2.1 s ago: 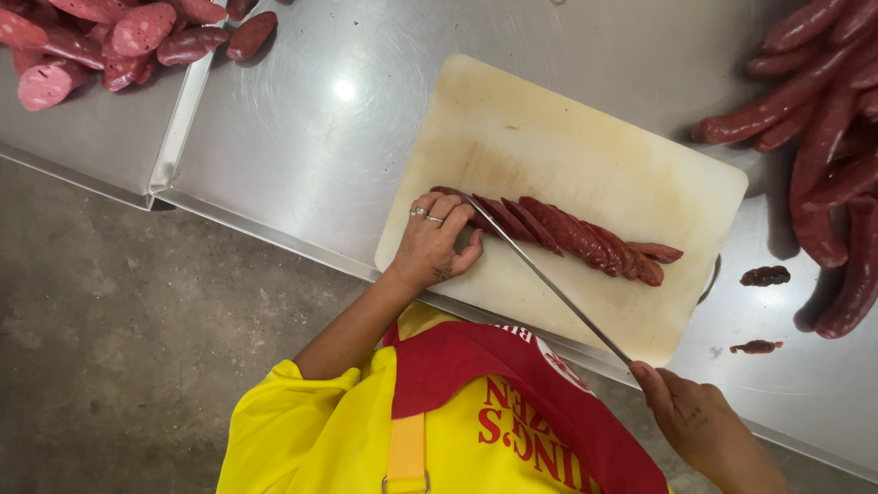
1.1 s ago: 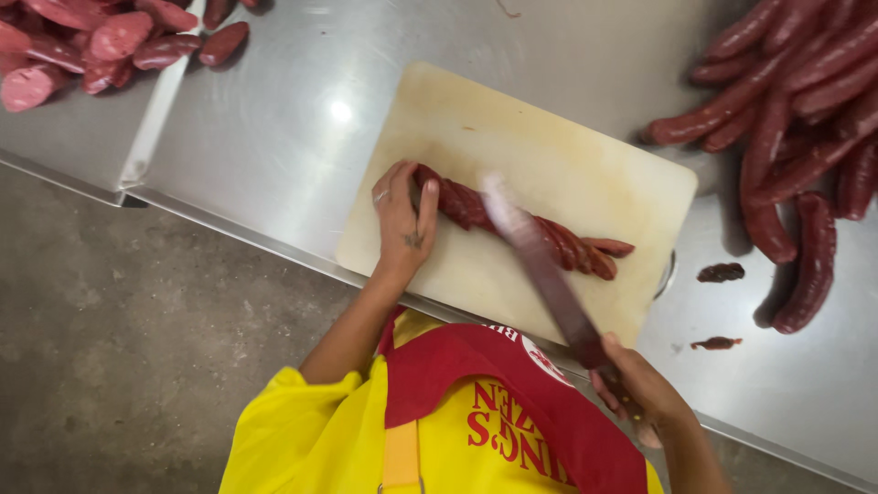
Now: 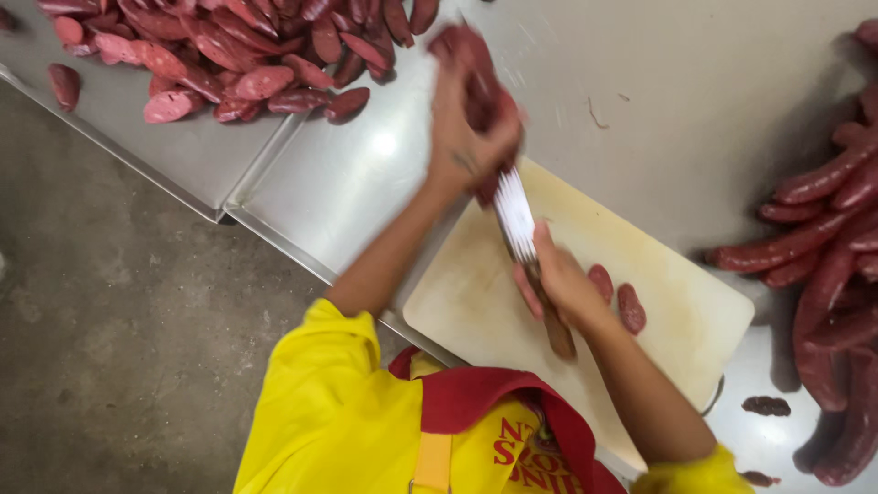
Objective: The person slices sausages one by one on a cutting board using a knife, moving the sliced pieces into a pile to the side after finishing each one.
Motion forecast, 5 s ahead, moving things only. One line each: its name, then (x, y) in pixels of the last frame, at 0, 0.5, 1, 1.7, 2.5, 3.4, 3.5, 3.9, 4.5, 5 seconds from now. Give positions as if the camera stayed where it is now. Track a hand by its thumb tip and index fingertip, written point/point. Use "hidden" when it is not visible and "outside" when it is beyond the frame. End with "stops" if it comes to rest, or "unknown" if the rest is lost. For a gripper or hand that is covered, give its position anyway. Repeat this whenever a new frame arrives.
large kitchen knife: (514, 213) (627, 232) (689, 367) (661, 393) (735, 428) (669, 389) (662, 386) (629, 405) (639, 427) (613, 365)
long red sausage: hidden hidden hidden hidden (647, 324) (592, 291) (589, 289) (567, 277) (549, 265) (557, 265)
left hand: (514, 105)/(475, 56) (538, 195)/(533, 157) (607, 249)/(609, 243) outside (638, 341)/(645, 298) (624, 347)/(640, 313) (618, 348)/(640, 317) (610, 347)/(623, 340) (593, 337)/(601, 335) (593, 333)/(596, 320)
right hand: (543, 223)/(522, 279) (646, 276)/(599, 313) (685, 428)/(624, 434) (655, 461)/(601, 467) (703, 490)/(640, 473) (664, 466)/(620, 473) (664, 465)/(623, 476) (667, 473)/outside (688, 493)/outside (663, 438)/(651, 463)

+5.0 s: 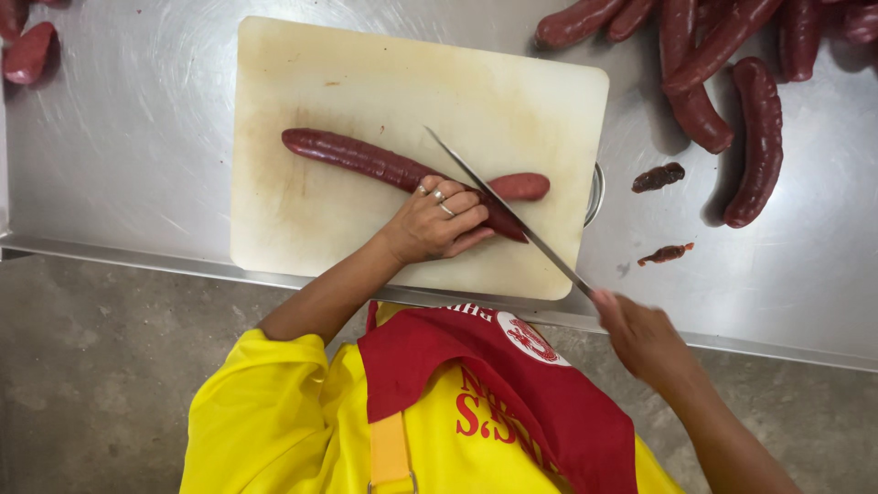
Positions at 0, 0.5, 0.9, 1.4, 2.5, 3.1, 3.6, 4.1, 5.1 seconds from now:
large kitchen knife: (535, 240) (481, 201) (552, 264) (444, 169) (534, 256) (460, 183) (395, 147) (510, 243) (472, 240)
long red sausage: (412, 174) (410, 175) (424, 180) (419, 179) (441, 181) (453, 179) (452, 174) (451, 177) (444, 177)
left hand: (488, 228)/(481, 216) (487, 233)/(484, 220) (482, 228)/(473, 210) (474, 229)/(469, 214) (446, 206)/(428, 184) (435, 198)/(417, 179) (425, 204)/(413, 184) (394, 190)/(381, 169) (356, 189)/(347, 170)
right hand: (602, 294)/(604, 317) (538, 260)/(542, 274) (614, 329)/(612, 331) (510, 235)/(518, 250) (595, 311)/(598, 317) (515, 232)/(519, 245) (460, 203)/(475, 233) (581, 295)/(595, 330) (540, 300)/(551, 310)

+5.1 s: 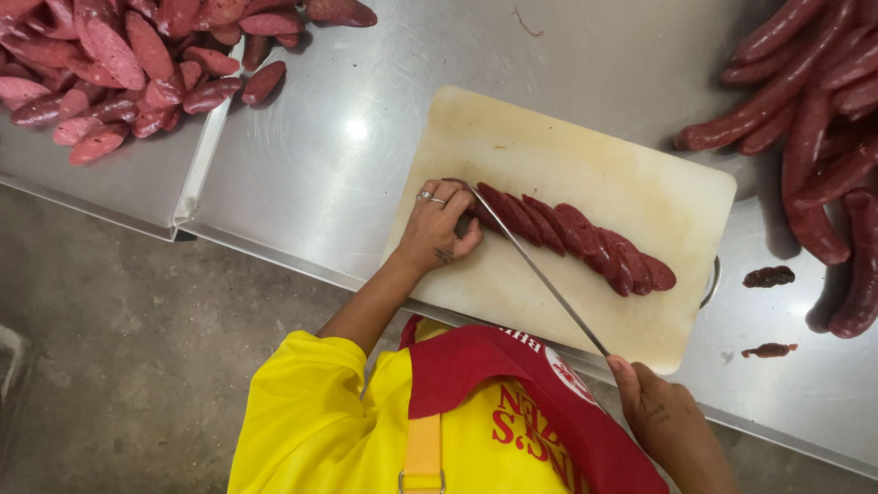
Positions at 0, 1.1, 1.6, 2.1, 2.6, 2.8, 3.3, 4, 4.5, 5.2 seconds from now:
large kitchen knife: (556, 291) (520, 265) (483, 216) (654, 310) (563, 313) (525, 245) (427, 65) (671, 265) (703, 307) (814, 423)
long red sausage: (556, 226) (556, 228) (565, 231) (549, 228) (544, 244) (476, 177) hidden hidden hidden hidden
short curved red sausage: (863, 268) (863, 268) (863, 268) (863, 268) (863, 268) (863, 268) (863, 268) (863, 268) (863, 268) (838, 273)
left hand: (472, 220)/(472, 202) (463, 217)/(459, 199) (463, 219)/(459, 205) (520, 165)/(516, 159) (566, 260)/(518, 195) (513, 191)/(465, 151) (320, 224)/(296, 136) (515, 290)/(538, 244) (375, 149)/(409, 99) (843, 249)/outside
right hand: (618, 361)/(622, 376) (562, 330)/(568, 327) (526, 257)/(532, 276) (681, 355)/(640, 396) (596, 326)/(576, 375) (551, 259)/(547, 317) (499, 137)/(494, 201) (678, 331)/(622, 350) (702, 379)/(644, 392) (768, 476)/(694, 445)

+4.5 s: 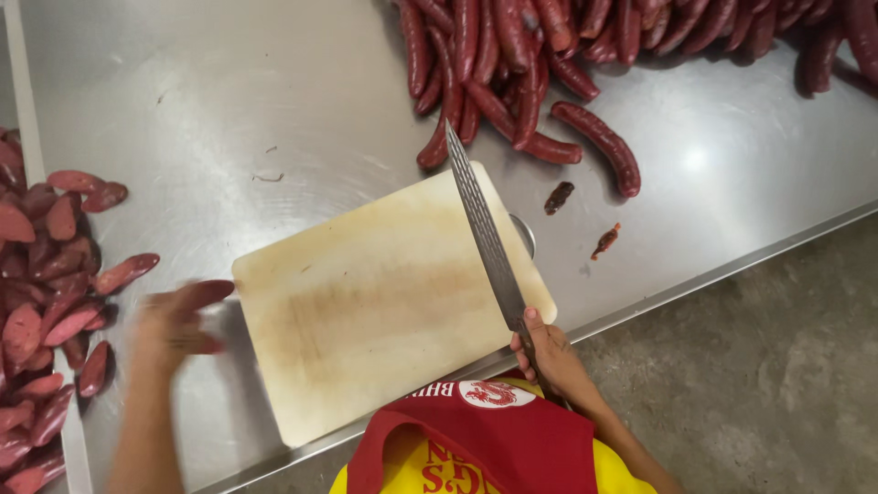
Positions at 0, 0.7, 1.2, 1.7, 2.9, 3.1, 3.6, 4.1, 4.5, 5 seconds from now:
large kitchen knife: (497, 261) (635, 271) (642, 238) (441, 291) (430, 341) (415, 340) (422, 336) (305, 308) (421, 347) (382, 337)
short curved red sausage: (606, 143) (586, 161) (528, 208) (344, 332) (316, 336) (317, 335) (334, 327) (337, 317) (342, 321) (344, 315)
left hand: (202, 346)/(200, 293) (561, 150)/(587, 131) (499, 215)/(512, 180) (351, 343)/(331, 320) (352, 343)/(338, 336) (352, 343)/(337, 336) (339, 344)/(324, 338) (337, 346)/(325, 336) (326, 346)/(312, 338) (311, 348)/(297, 337)
right hand: (535, 309)/(520, 349) (641, 334)/(592, 355) (648, 302)/(597, 323) (499, 315)/(510, 353) (487, 358)/(506, 370) (466, 352)/(486, 362) (473, 348)/(498, 365) (380, 332)/(392, 325) (473, 369)/(489, 369) (442, 359)/(456, 358)

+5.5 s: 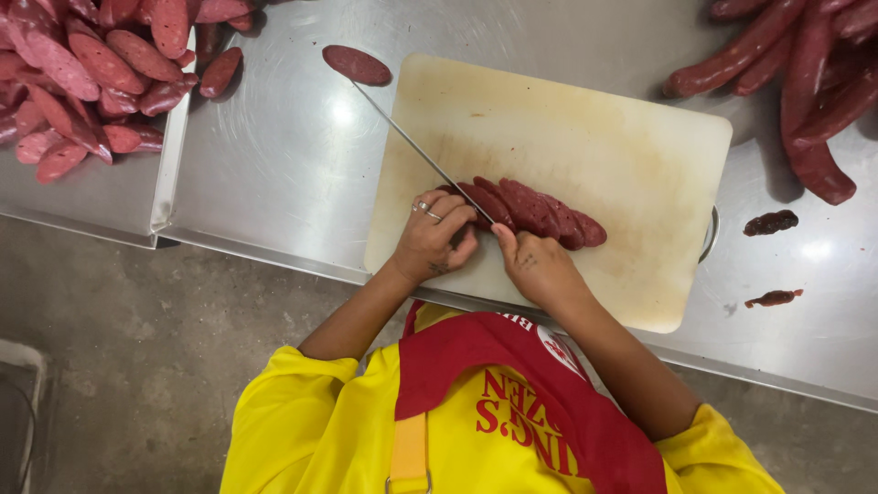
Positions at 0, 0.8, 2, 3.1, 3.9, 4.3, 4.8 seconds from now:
large kitchen knife: (446, 174) (472, 208) (712, 248) (711, 319) (672, 292) (644, 290) (728, 303)
short red sausage: hidden hidden hidden outside outside outside (671, 193)
oval sausage slice: (357, 65) (357, 65) (357, 65) (305, 101) hidden hidden hidden
left hand: (469, 230)/(471, 215) (452, 214)/(451, 202) (572, 260)/(588, 237) (299, 93)/(292, 73) outside outside (686, 220)/(652, 183)
right hand: (508, 236)/(521, 261) (525, 256)/(540, 282) (720, 325)/(662, 352) (715, 383)/(650, 398) (676, 364)/(625, 383) (677, 359)/(622, 364) (723, 376)/(660, 382)

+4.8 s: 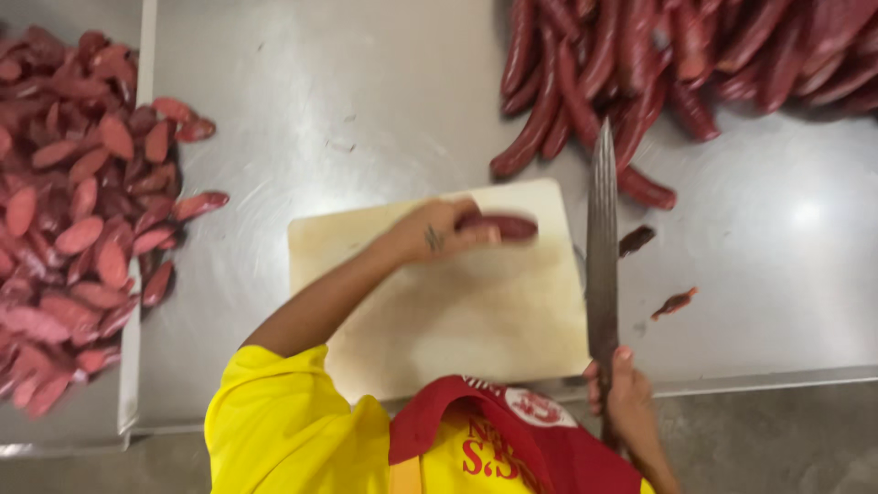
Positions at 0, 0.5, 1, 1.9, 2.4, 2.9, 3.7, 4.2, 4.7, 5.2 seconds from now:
large kitchen knife: (602, 288) (526, 327) (532, 350) (413, 300) (526, 367) (456, 322) (465, 330) (377, 285) (483, 354) (417, 315)
short red sausage: (473, 224) (407, 291) (391, 303) (387, 303) (395, 302) (408, 305) (420, 299) (418, 291) (414, 291) (412, 287)
left hand: (494, 237)/(475, 222) (450, 310)/(448, 293) (442, 322)/(430, 317) (439, 326)/(428, 322) (421, 324)/(410, 317) (415, 327)/(406, 317) (410, 325)/(402, 314) (406, 323)/(400, 312) (388, 321)/(380, 308) (376, 319)/(368, 308)
right hand: (625, 349)/(590, 378) (586, 366)/(601, 384) (593, 390)/(603, 382) (477, 336)/(500, 350) (585, 399)/(604, 411) (520, 356)/(531, 364) (521, 360)/(540, 374) (443, 324)/(455, 326) (535, 389)/(555, 399) (475, 357)/(487, 357)

